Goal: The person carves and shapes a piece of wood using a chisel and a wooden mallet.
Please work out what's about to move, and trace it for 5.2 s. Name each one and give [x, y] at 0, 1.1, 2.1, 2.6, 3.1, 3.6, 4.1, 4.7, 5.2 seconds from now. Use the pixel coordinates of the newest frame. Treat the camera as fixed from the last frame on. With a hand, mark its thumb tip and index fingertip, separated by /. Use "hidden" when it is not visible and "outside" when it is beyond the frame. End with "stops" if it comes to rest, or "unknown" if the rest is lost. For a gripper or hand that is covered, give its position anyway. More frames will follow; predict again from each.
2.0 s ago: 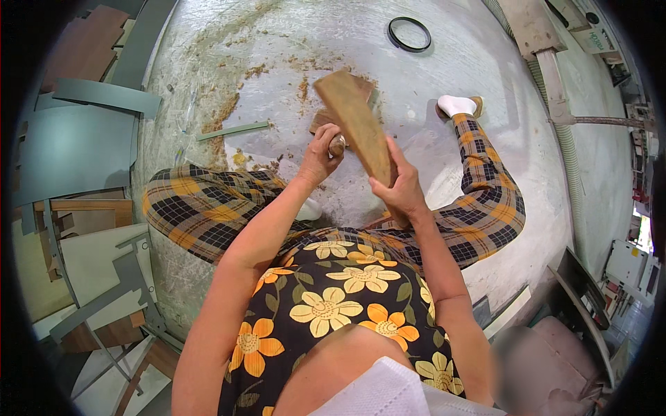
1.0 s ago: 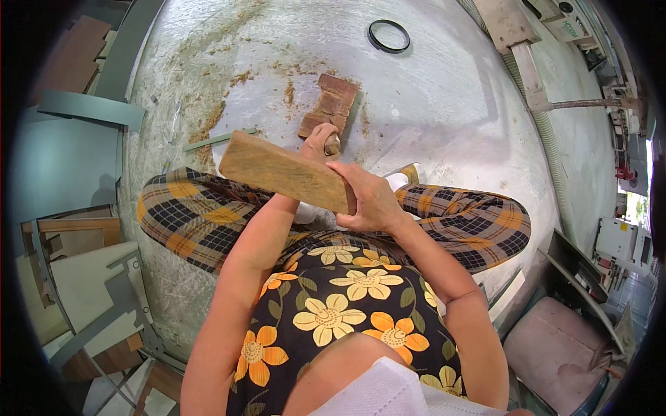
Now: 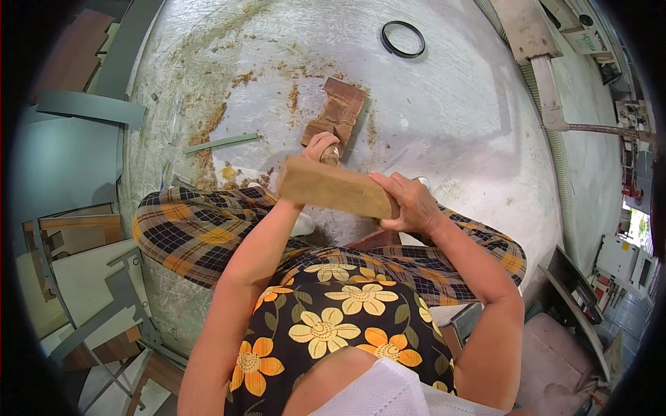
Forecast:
long wooden block mallet: [336, 189] [347, 176] [354, 186] [352, 189] [352, 186] [355, 179] [346, 189] [359, 181] [357, 179]
right hand: [383, 218]/[372, 174] [382, 213]/[376, 170] [389, 218]/[381, 176] [389, 215]/[382, 173] [393, 210]/[384, 171] [391, 207]/[384, 168] [385, 216]/[374, 177] [396, 212]/[388, 172] [392, 208]/[384, 169]

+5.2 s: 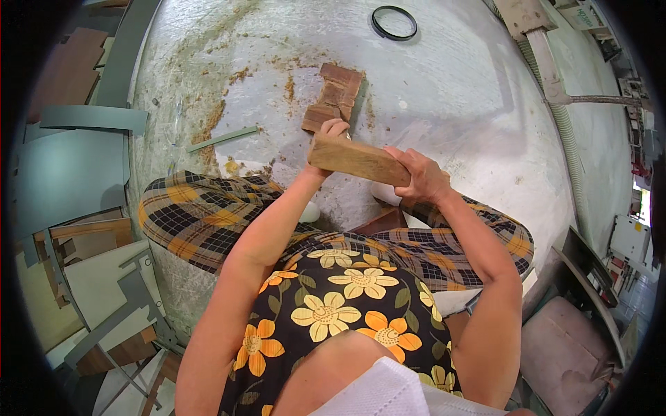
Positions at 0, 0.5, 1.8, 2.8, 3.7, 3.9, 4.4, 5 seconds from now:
long wooden block mallet: [360, 160] [348, 167] [349, 156] [345, 155] [345, 155] [346, 155] [344, 145] [394, 140]
wooden-handled chisel: [343, 132] [342, 135] [331, 128] [327, 125] [327, 126] [333, 124] [316, 117] [296, 109]
left hand: [347, 142]/[349, 128] [348, 144]/[346, 122] [334, 135]/[337, 120] [332, 134]/[334, 119] [331, 134]/[334, 120] [334, 136]/[337, 121] [334, 134]/[335, 118] [303, 112]/[299, 99]
right hand: [398, 188]/[386, 149] [390, 191]/[378, 151] [388, 189]/[378, 148] [382, 188]/[373, 148] [382, 187]/[374, 146] [383, 187]/[375, 146] [381, 181]/[376, 139] [401, 164]/[412, 144]

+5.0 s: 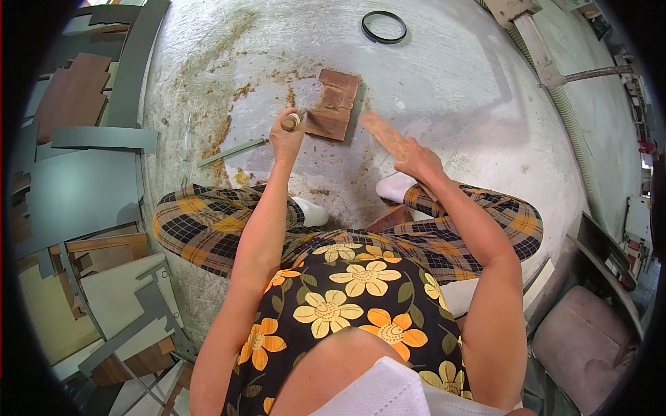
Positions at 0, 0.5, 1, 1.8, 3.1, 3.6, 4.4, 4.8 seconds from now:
long wooden block mallet: [391, 140] [380, 155] [383, 144] [376, 151] [368, 139] [317, 182] [329, 173] [336, 162]
wooden-handled chisel: [293, 121] [298, 122] [287, 112] [291, 111] [315, 134] [318, 137] [323, 137] [323, 134]
left hand: [300, 123]/[295, 111] [304, 125]/[302, 114] [297, 106]/[291, 108] [296, 110]/[285, 102] [324, 135]/[316, 125] [329, 136]/[318, 125] [331, 139]/[320, 129] [331, 140]/[321, 131]
right hand: [399, 164]/[410, 142] [395, 180]/[400, 153] [400, 171]/[404, 148] [394, 179]/[398, 154] [391, 174]/[394, 148] [367, 199]/[349, 158] [373, 193]/[357, 154] [373, 191]/[358, 151]

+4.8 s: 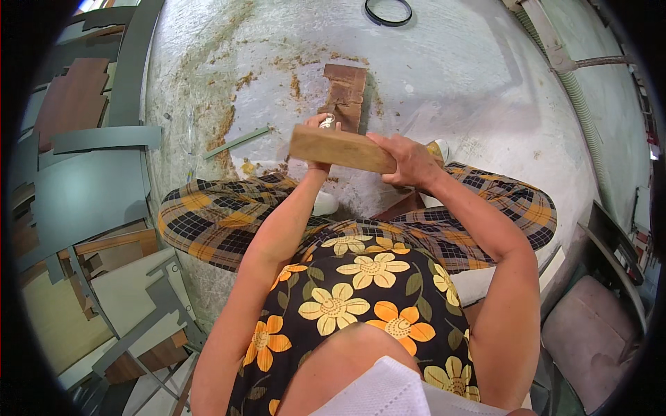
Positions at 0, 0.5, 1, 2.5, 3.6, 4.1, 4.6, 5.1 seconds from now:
long wooden block mallet: [343, 150] [340, 161] [340, 157] [386, 147] [385, 142] [422, 98] [501, 74] [519, 63]
wooden-handled chisel: [329, 121] [330, 125] [330, 124] [299, 111] [286, 54] [298, 40] [279, 40] [293, 50]
left hand: [338, 127]/[326, 118] [341, 125]/[328, 116] [344, 126]/[329, 117] [309, 109]/[301, 108] [288, 45]/[285, 41] [302, 29]/[297, 24] [284, 27]/[279, 23] [301, 40]/[296, 36]
right hand: [383, 178]/[366, 137] [385, 179]/[367, 140] [387, 178]/[369, 139] [403, 171]/[408, 150] [395, 151]/[398, 141] [416, 130]/[435, 107] [488, 114]/[503, 74] [530, 69]/[504, 42]

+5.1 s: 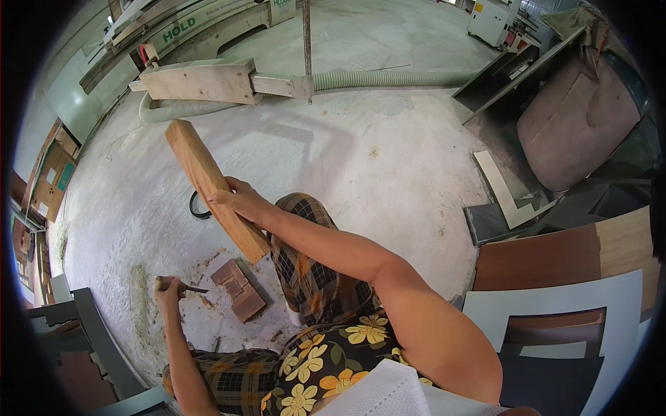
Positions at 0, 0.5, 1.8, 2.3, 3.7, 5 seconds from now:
long wooden block mallet: [218, 191] [238, 187] [238, 195] [224, 199] [239, 211] [232, 234]
wooden-handled chisel: [178, 286] [190, 285] [187, 295] [185, 286] [210, 275] [210, 269]
left hand: [175, 278]/[173, 278] [188, 278]/[186, 278] [183, 288]/[182, 289] [182, 279]/[181, 282] [211, 268]/[203, 272] [215, 264]/[206, 266]
right hand: [210, 197]/[212, 187] [229, 176]/[226, 189] [229, 186]/[231, 197] [215, 197]/[225, 201] [231, 217]/[242, 211] [228, 240]/[235, 232]

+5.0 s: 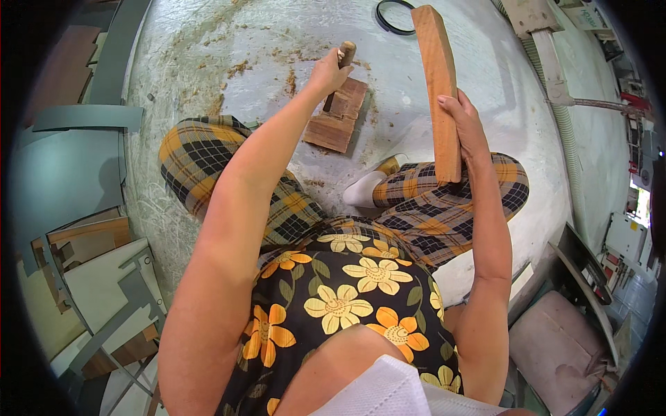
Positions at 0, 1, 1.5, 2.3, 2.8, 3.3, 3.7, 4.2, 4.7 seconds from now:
long wooden block mallet: [441, 94] [442, 94] [442, 95] [438, 94] [430, 94] [405, 71] [382, 70] [394, 58] [397, 65]
right hand: [440, 97]/[438, 92] [440, 100]/[439, 94] [440, 100]/[440, 94] [436, 101]/[437, 95] [426, 108]/[431, 94] [402, 84]/[414, 55] [380, 80]/[390, 49] [384, 73]/[403, 42] [391, 78]/[409, 48]

